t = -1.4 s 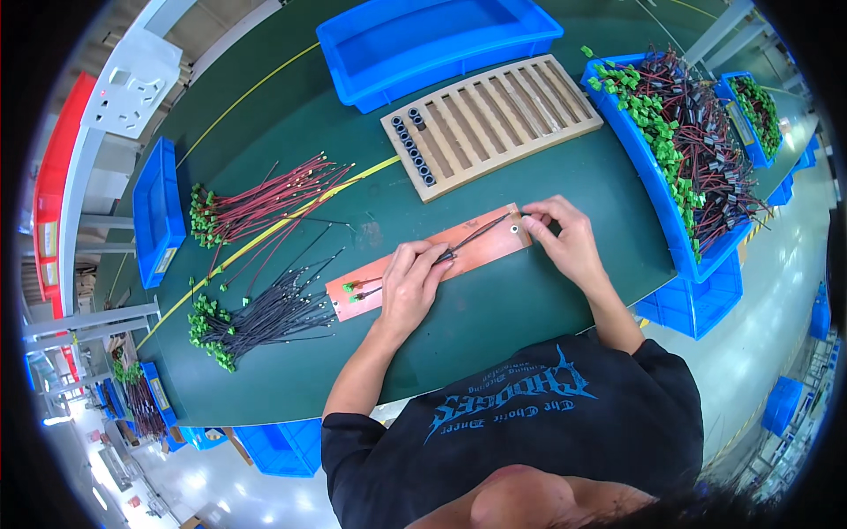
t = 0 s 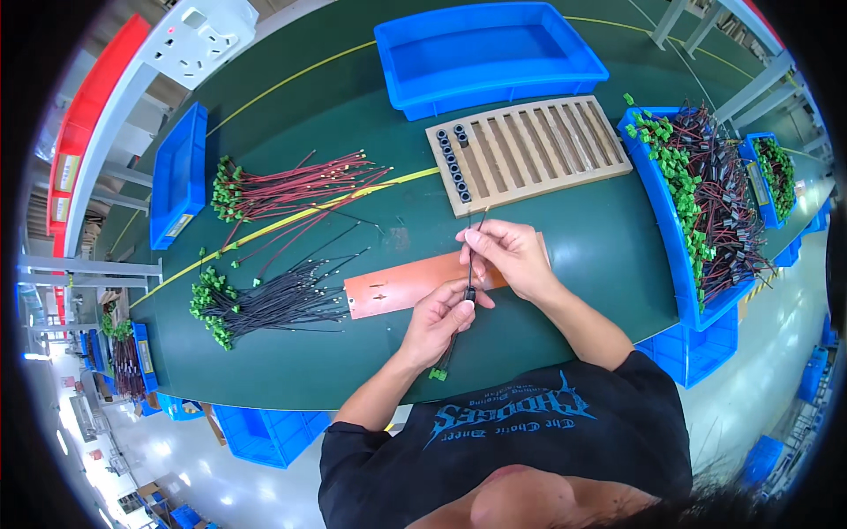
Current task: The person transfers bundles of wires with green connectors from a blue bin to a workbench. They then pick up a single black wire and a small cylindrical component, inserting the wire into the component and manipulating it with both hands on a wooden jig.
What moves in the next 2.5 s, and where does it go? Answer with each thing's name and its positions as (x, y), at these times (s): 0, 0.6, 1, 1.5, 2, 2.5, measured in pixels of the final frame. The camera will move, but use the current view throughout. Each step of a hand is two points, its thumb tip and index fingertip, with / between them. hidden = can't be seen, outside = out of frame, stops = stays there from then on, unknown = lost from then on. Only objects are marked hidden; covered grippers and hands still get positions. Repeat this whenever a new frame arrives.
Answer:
right hand: (471, 236)/(459, 240) (482, 227)/(474, 239) (478, 233)/(472, 245) (481, 231)/(473, 243) (480, 236)/(461, 242) (487, 228)/(466, 245)

